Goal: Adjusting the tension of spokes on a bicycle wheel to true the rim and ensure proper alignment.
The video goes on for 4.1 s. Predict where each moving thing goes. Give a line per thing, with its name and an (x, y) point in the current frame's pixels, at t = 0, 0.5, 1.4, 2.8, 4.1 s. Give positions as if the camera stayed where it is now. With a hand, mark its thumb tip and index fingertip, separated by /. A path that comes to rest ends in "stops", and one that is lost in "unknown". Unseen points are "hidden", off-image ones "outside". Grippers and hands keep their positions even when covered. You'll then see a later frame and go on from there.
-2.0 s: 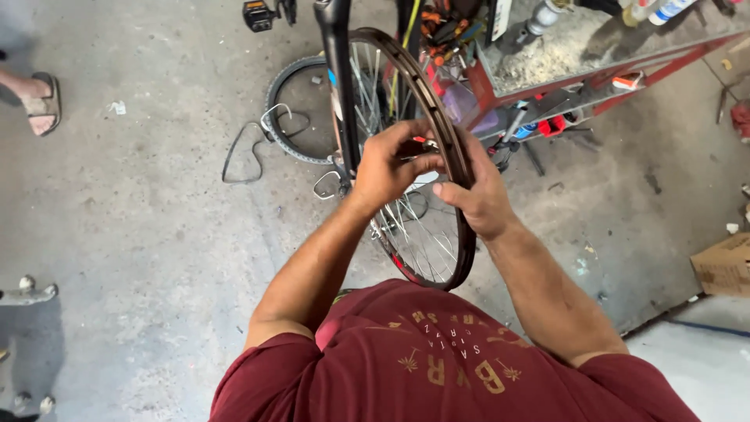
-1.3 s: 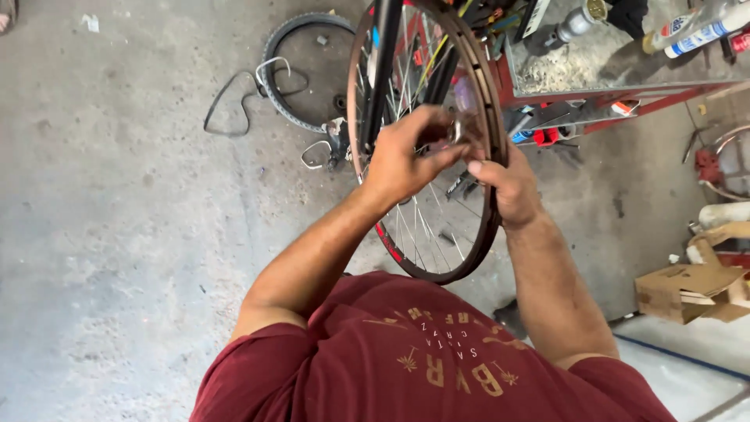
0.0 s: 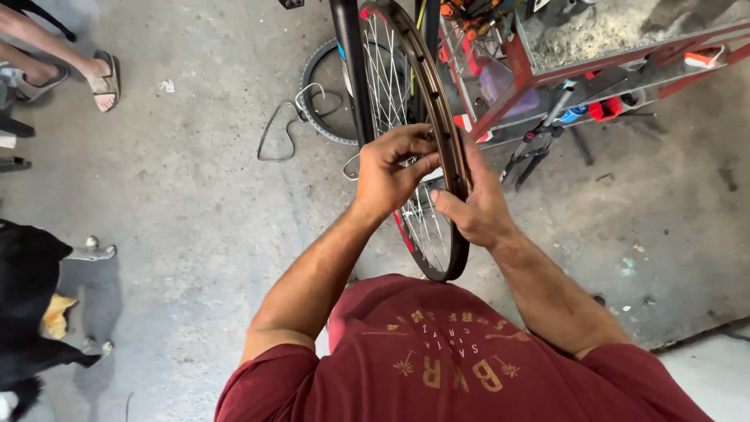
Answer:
small round metal spoke wrench: (429, 136) (436, 158) (431, 103) hidden (375, 188)
left hand: (444, 159)/(435, 145) (436, 167)/(439, 153) (447, 121)/(434, 97) (433, 132)/(415, 109) (396, 175)/(374, 193)
right hand: (438, 192)/(453, 123) (436, 179)/(454, 109) (447, 161)/(450, 101) (426, 178)/(441, 99) (458, 222)/(459, 163)

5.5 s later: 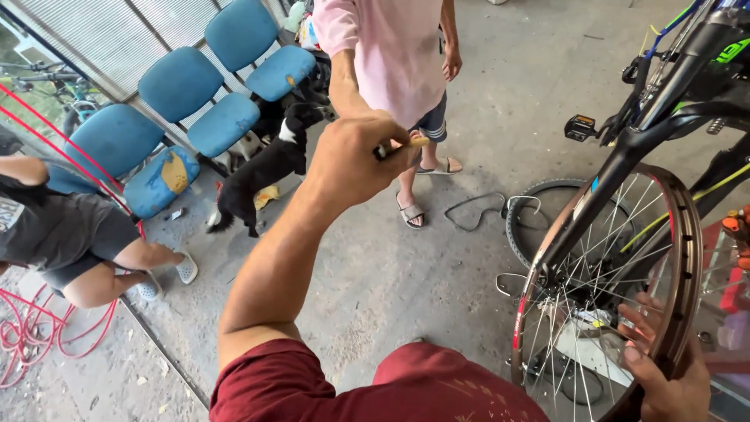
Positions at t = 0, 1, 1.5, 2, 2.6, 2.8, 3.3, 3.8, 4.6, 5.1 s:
bicycle wheel with bare brown rim: (607, 299) hidden hidden (565, 317) (557, 298) (555, 300) (553, 297) (568, 304) (567, 305) (569, 295)
small round metal spoke wrench: (383, 150) (468, 316) hidden hidden hidden hidden hidden hidden (463, 354) (459, 347)
black bicycle suspension fork: (639, 158) (639, 158) (639, 158) (639, 158) (639, 158) (639, 158) (639, 158) (630, 170) (677, 145) (661, 143)
left hand: (418, 147)/(407, 148) (510, 348)/(519, 330) outside (372, 367)/(372, 374) (375, 343)/(370, 349) (388, 334)/(384, 336) (388, 349)/(391, 342) (435, 372)/(443, 361) (456, 356)/(465, 354) (455, 348)/(467, 345)

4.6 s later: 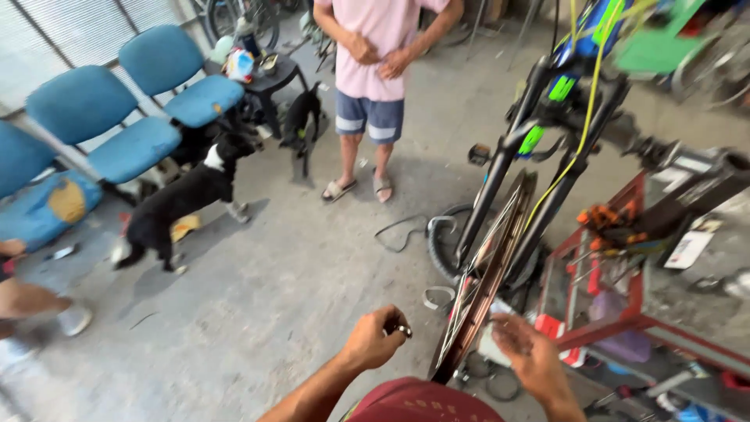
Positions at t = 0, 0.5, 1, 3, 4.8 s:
bicycle wheel with bare brown rim: (483, 279) (484, 274) (485, 276) (525, 279) (537, 278)
black bicycle suspension fork: (541, 147) (533, 148) (525, 158) (571, 157) (567, 163)
left hand: (397, 334)/(405, 331) (396, 328)/(406, 325) (277, 303)/(291, 287) (572, 301)/(567, 293) (519, 240)/(508, 239)
right hand: (493, 338)/(491, 320) (490, 349)/(500, 326) (485, 358)/(489, 331) (607, 417)/(604, 387) unknown

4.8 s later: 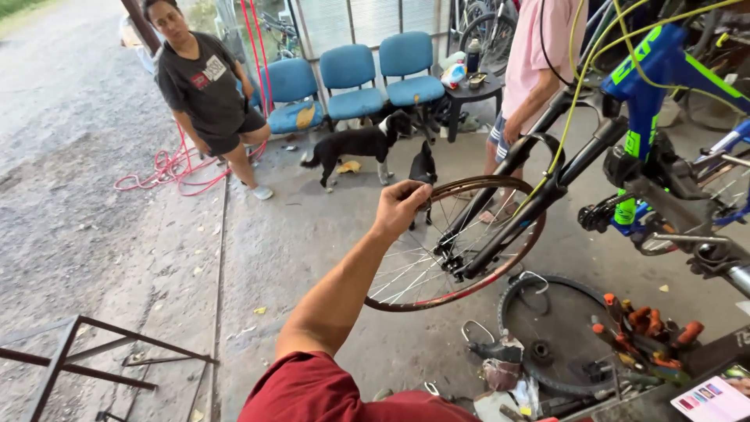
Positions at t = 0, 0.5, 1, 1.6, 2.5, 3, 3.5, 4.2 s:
bicycle wheel with bare brown rim: (451, 244) (450, 236) (443, 227) (450, 217) (476, 227) (477, 222) (473, 218) (451, 209)
small round metal spoke wrench: hidden hidden hidden hidden (420, 231) (432, 227) (429, 228) (410, 205)
metal mate cup with straw: hidden hidden outside (534, 393) (511, 403) outside (523, 392) (512, 352)
black bicycle suspension fork: (533, 176) (541, 170) (552, 174) (554, 173) (525, 199) (515, 208) stops
left hand: (430, 186)/(429, 187) (440, 187)/(439, 191) (446, 216)/(442, 225) (415, 241)/(418, 246) (426, 214)/(421, 222) (435, 211)/(432, 217) (432, 213)/(430, 219) (415, 189)/(420, 197)

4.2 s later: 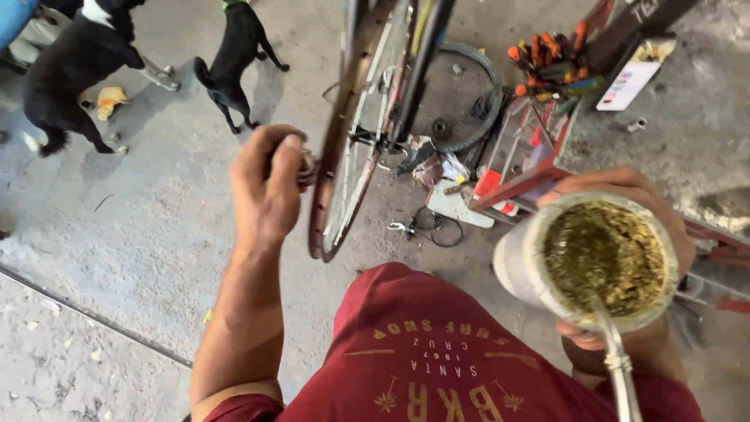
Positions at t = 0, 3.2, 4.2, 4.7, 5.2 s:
bicycle wheel with bare brown rim: (361, 129) (340, 135) (355, 110) stops
metal mate cup with straw: (588, 263) (638, 381) (742, 236) (707, 186) (695, 163)
small metal socket: (636, 125) (636, 125) (636, 125) (626, 130) (487, 90)
black bicycle suspension fork: (393, 53) outside outside stops
left hand: (293, 142)/(305, 143) outside (600, 165)/(582, 140) (640, 136)/(624, 125) (498, 106)/(476, 90)
right hand: (549, 331)/(575, 205) (654, 388)/(705, 334) (693, 239)/(748, 232) (657, 194)/(703, 185) (653, 177)/(704, 164)

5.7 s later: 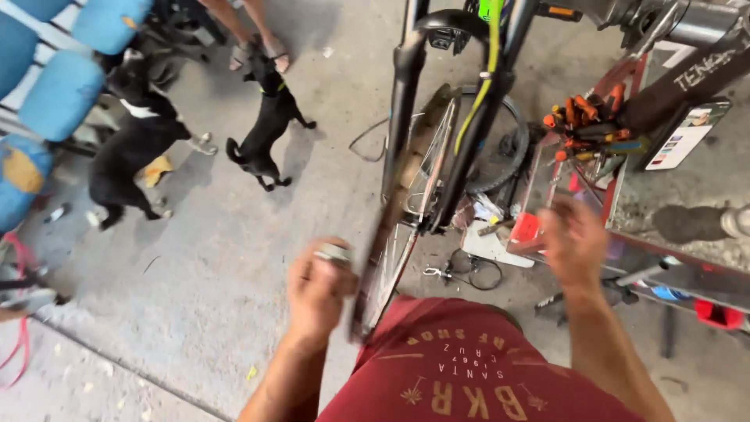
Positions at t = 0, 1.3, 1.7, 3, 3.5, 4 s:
bicycle wheel with bare brown rim: (404, 213) (403, 218) (403, 220) (402, 229) (402, 220) (404, 221)
left hand: (326, 262)/(348, 250) (426, 102)/(433, 98) (458, 90)/(436, 83) unknown
right hand: (544, 213)/(554, 197) (381, 233)/(397, 190) (380, 243)/(393, 201) (377, 253)/(389, 210) stops

